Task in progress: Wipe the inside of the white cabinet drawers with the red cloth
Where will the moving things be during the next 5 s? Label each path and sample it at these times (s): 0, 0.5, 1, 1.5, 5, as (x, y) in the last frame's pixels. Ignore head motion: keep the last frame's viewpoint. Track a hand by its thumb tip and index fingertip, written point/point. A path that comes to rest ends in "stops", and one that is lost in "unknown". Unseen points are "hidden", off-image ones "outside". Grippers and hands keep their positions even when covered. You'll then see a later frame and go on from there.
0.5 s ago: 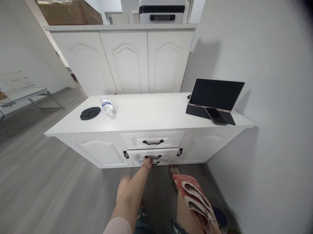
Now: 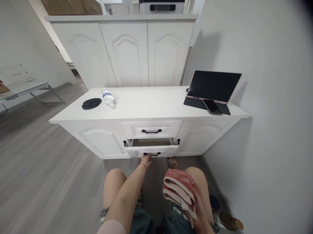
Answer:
red cloth with white lettering: (180, 192) (176, 193) (172, 171) (170, 157) (156, 156)
white drawer with black handle: (152, 152) (152, 158) (151, 168) (152, 172) (152, 173)
left hand: (149, 152)/(149, 152) (149, 162)/(148, 161) (151, 169)/(148, 171) (151, 175)/(148, 175) (151, 173)/(151, 172)

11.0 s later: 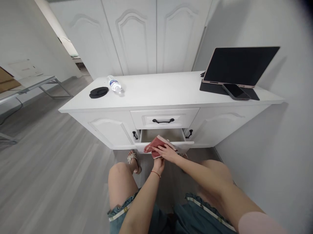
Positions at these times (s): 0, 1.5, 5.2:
red cloth with white lettering: (158, 146) hidden (169, 167)
white drawer with black handle: (165, 148) hidden (163, 134)

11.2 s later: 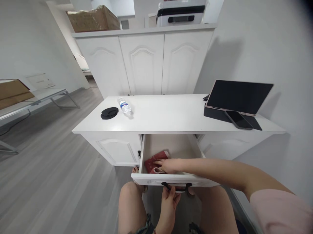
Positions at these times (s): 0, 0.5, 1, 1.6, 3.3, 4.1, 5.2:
red cloth with white lettering: (156, 162) (154, 155) (154, 141) (172, 139) (160, 154) (151, 157) (197, 165)
white drawer with black handle: (176, 181) (176, 183) (174, 183) (176, 183) (176, 180) (177, 160) (173, 161)
left hand: (174, 186)/(172, 184) (174, 188)/(172, 186) (174, 188)/(170, 187) (173, 188)/(171, 188) (175, 184)/(172, 185) (164, 164)/(164, 163) (173, 165)/(168, 169)
right hand: (159, 174)/(153, 170) (157, 162)/(151, 161) (157, 146)/(150, 142) (176, 143)/(170, 139) (156, 161)/(157, 160) (154, 163)/(144, 161) (195, 172)/(193, 163)

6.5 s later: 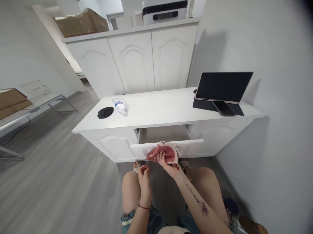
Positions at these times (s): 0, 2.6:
red cloth with white lettering: (163, 153) (176, 193)
white drawer with black handle: (167, 150) (164, 134)
left hand: (148, 168)/(145, 167) (167, 194)/(168, 187)
right hand: (165, 159)/(157, 152) (183, 192)/(178, 187)

